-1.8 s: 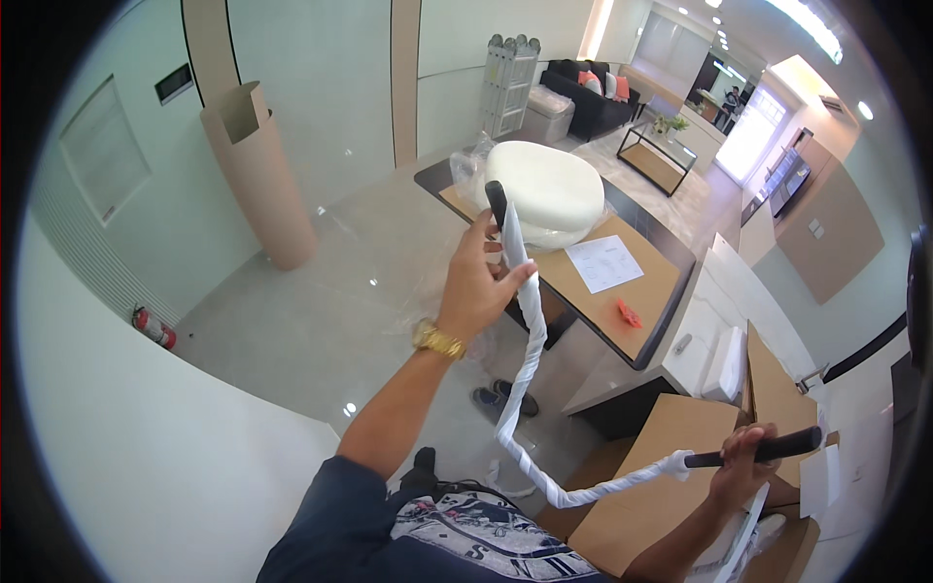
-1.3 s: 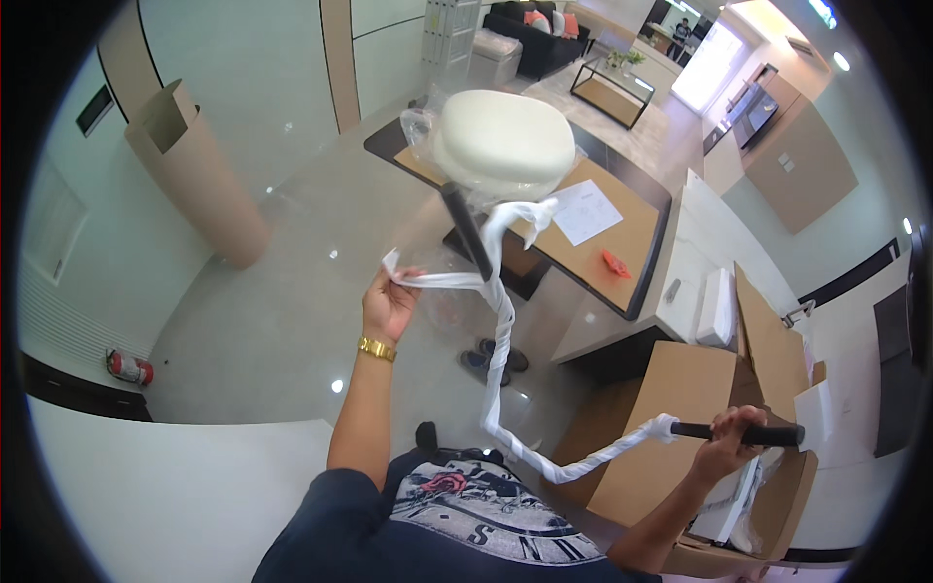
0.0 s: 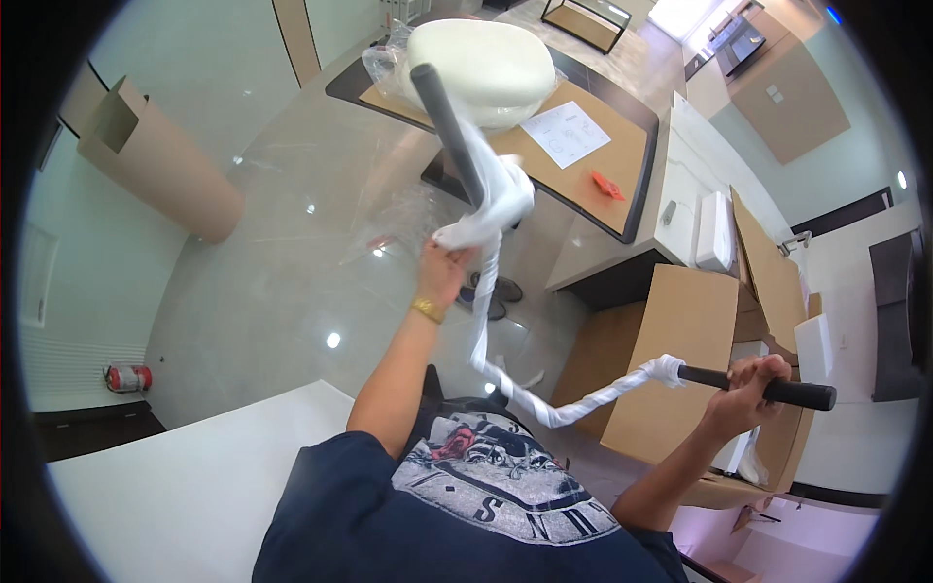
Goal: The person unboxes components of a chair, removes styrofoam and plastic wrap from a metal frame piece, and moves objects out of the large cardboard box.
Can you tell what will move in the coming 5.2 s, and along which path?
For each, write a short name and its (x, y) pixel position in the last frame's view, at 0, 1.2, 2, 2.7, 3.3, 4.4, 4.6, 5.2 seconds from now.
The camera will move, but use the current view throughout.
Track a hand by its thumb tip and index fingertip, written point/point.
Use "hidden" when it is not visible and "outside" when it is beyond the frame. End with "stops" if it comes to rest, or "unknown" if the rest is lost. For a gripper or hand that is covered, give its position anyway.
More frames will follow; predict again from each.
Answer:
black metal chair leg frame: (513, 391) (580, 344) (523, 237) (516, 113) (509, 182) (510, 192) (488, 174) (433, 163)
white foam wrapping strip: (488, 219) (505, 290) (465, 215) (441, 235) (443, 318) (447, 312) (420, 335) (452, 240)
left hand: (450, 235)/(456, 226) (465, 323)/(456, 326) (434, 244)/(427, 261) (433, 315)/(424, 277) (443, 332)/(445, 309) (447, 332)/(447, 311) (433, 302)/(431, 283) (410, 298)/(399, 280)
right hand: (774, 362)/(758, 374) (747, 359)/(742, 319) (712, 335)/(714, 278) (599, 264)/(609, 236) (545, 293)/(517, 274) (477, 389)/(479, 364) (529, 463)/(518, 429) (602, 387)/(604, 336)

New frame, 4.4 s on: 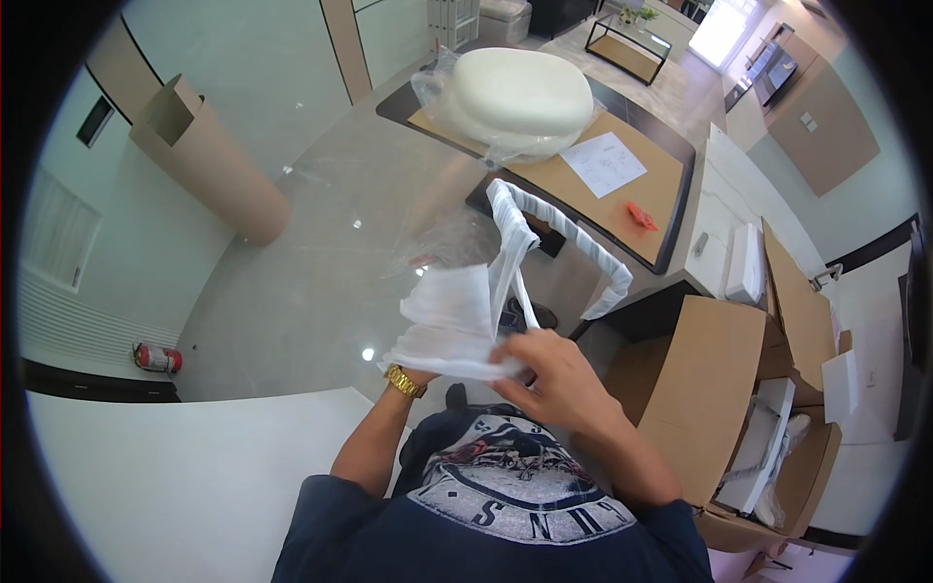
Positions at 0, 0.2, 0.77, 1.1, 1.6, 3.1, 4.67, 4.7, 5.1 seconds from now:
black metal chair leg frame: (542, 213) (523, 195) (473, 181) (503, 216) (498, 218) (488, 238) (490, 273) (488, 275) (506, 281)
white foam wrapping strip: (474, 313) (447, 331) (486, 253) (468, 254) (449, 326) (517, 267) (526, 336) (525, 337) (449, 313)
left hand: (476, 339)/(477, 320) (464, 311)/(464, 293) (443, 303)/(435, 286) (450, 330)/(432, 332) (493, 354)/(485, 327) (463, 342)/(455, 333) (446, 359)/(435, 351) (446, 361)/(435, 353) (470, 366)/(464, 356)
right hand: (495, 388)/(499, 364) (537, 465)/(529, 428) (618, 403)/(624, 354) (554, 321)/(544, 289) (486, 315)/(480, 291) (500, 339)/(475, 305) (536, 363)/(550, 371) (544, 344)/(558, 352) (415, 351)/(398, 296)

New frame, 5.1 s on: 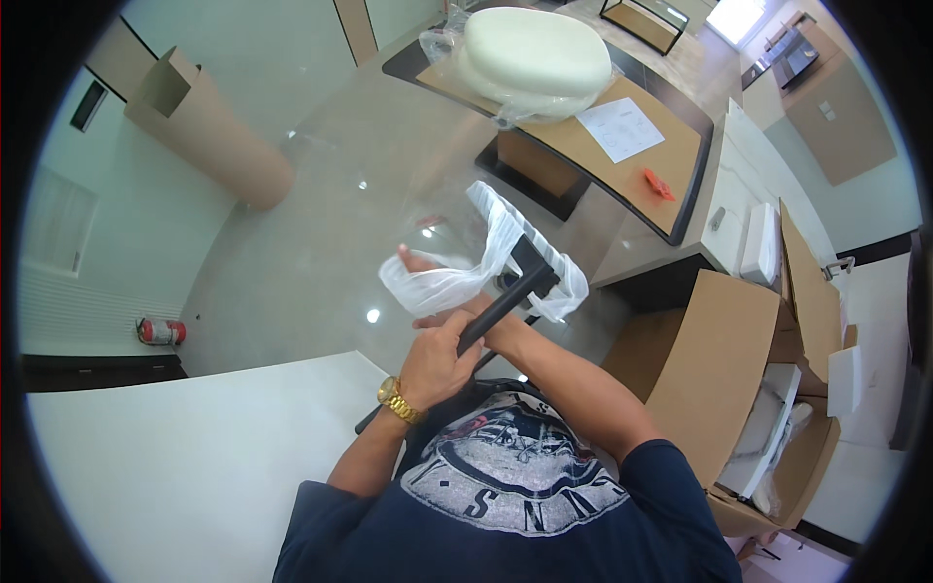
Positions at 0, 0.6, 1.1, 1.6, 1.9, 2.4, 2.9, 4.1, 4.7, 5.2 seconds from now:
black metal chair leg frame: (522, 248) (556, 296) (501, 218) (546, 160) (534, 158) (565, 196) (525, 184) (548, 145) (540, 145) (525, 134)
white foam wrapping strip: (459, 280) (480, 291) (556, 206) (434, 247) (491, 172) (532, 195) (543, 136) (523, 173) (519, 132) (519, 129)
left hand: (482, 338)/(475, 327) (490, 347)/(490, 333) (455, 307)/(450, 299) (503, 251)/(496, 242) (495, 247)/(492, 234) (511, 255)/(510, 246) (478, 253)/(476, 245) (490, 243)/(491, 231) (466, 250)/(472, 235) (461, 232)/(459, 218)
right hand: (422, 320)/(405, 262) (527, 282)/(524, 271) (504, 307)/(522, 267) (376, 302)/(367, 285) (543, 325)/(544, 321) (508, 165)/(507, 166) (632, 140)/(629, 151) (504, 176)/(508, 183) (540, 124)/(538, 124) (527, 190)/(532, 181)

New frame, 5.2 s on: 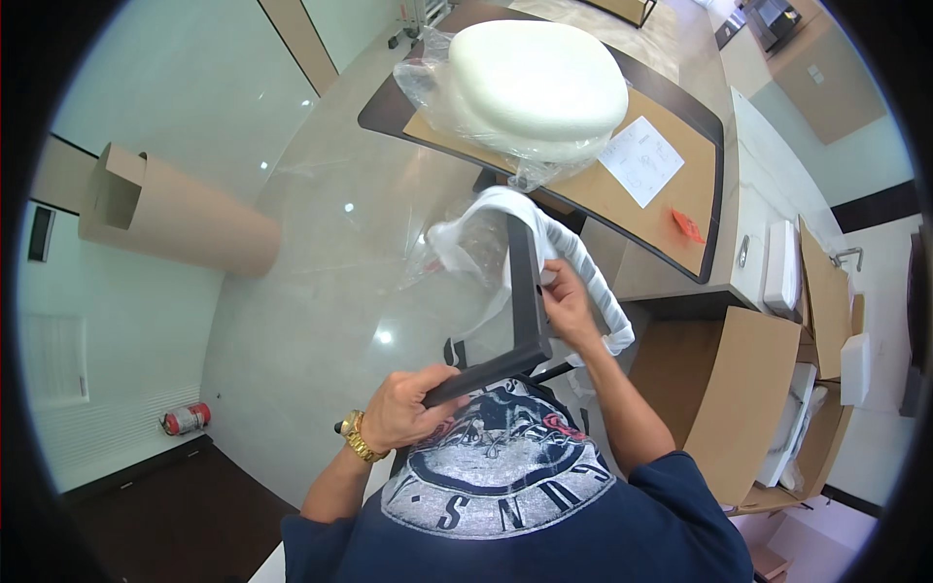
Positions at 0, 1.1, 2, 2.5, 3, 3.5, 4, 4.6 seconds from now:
black metal chair leg frame: (522, 248) (450, 177) (462, 151) (526, 224) (498, 210) (496, 167) (527, 140) (495, 159)
white foam wrapping strip: (510, 207) (502, 191) (460, 298) (557, 271) (582, 206) (485, 210) (503, 218) (546, 213)
left hand: (467, 399)/(462, 381) (396, 398)/(389, 383) (399, 356)/(387, 345) (418, 427)/(426, 407) (412, 410)/(409, 391) (412, 357)/(404, 345) (424, 357)/(405, 350) (340, 406)/(322, 395)
right hand: (532, 288)/(535, 273) (511, 177)/(502, 167) (443, 344)/(434, 327) (477, 213)/(503, 224) (631, 190)/(630, 167) (432, 336)/(415, 321) (401, 394)/(381, 389) (546, 220)/(525, 183)

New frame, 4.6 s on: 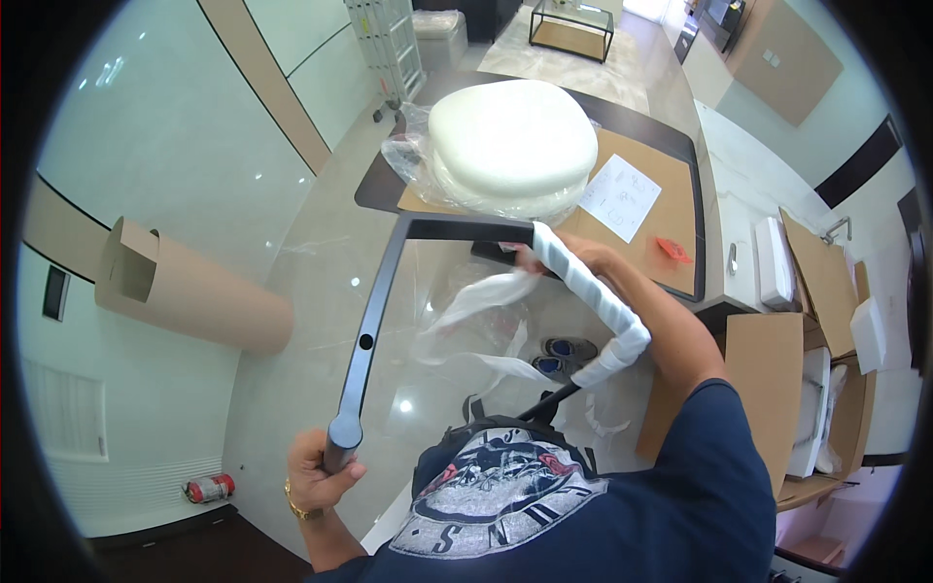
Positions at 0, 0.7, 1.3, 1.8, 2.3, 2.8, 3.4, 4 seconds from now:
black metal chair leg frame: (474, 229) (487, 222) (459, 176) (458, 176) (497, 240) (463, 139) (362, 41) (401, 119)
white foam wrapping strip: (532, 270) (497, 277) (512, 220) (552, 256) (643, 230) (531, 268) (505, 219) (543, 236)
left hand: (359, 468)/(342, 460) (411, 420)/(397, 413) (384, 433)/(367, 429) (341, 462)/(323, 448) (383, 408)/(371, 404) (355, 382)/(342, 374) (273, 377)/(263, 368) (282, 343)/(251, 343)
right hand: (532, 276)/(509, 244) (453, 354)/(436, 324) (642, 191)/(631, 166) (535, 271)/(525, 270) (688, 177)/(674, 163) (492, 396)/(486, 377) (562, 400)/(560, 391) (562, 294)/(568, 300)

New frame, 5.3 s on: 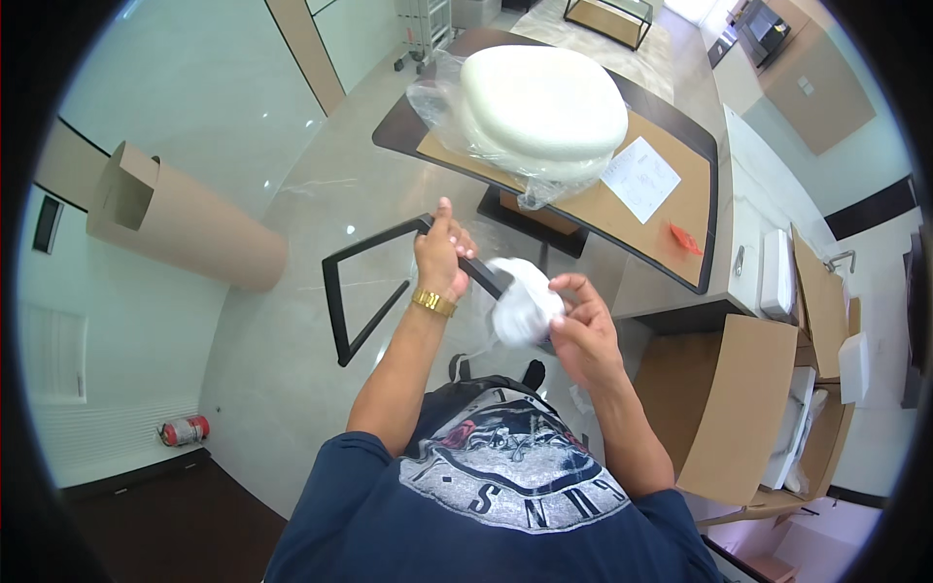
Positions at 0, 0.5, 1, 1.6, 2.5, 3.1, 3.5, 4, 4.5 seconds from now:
black metal chair leg frame: (415, 226) (384, 207) (363, 210) (368, 230) (375, 240) (380, 237) (394, 229) (397, 241) (435, 259)
white foam wrapping strip: (525, 303) (581, 294) (572, 277) (557, 247) (527, 286) (523, 272) (524, 249) (591, 185) (485, 202)
left hand: (442, 198)/(444, 233) (382, 174)/(396, 201) (312, 171)/(331, 190) (336, 188)/(355, 214) (343, 197)/(364, 236) (342, 199)/(368, 221) (349, 192)/(377, 216) (370, 198)/(396, 241) (432, 229)/(447, 266)
right hand: (553, 322)/(552, 279) (662, 359)/(651, 307) (710, 370)/(689, 359) (582, 288)/(590, 271) (579, 275)/(571, 259) (559, 284)/(574, 251) (531, 276)/(547, 261) (646, 201)/(627, 180) (493, 200)/(502, 185)

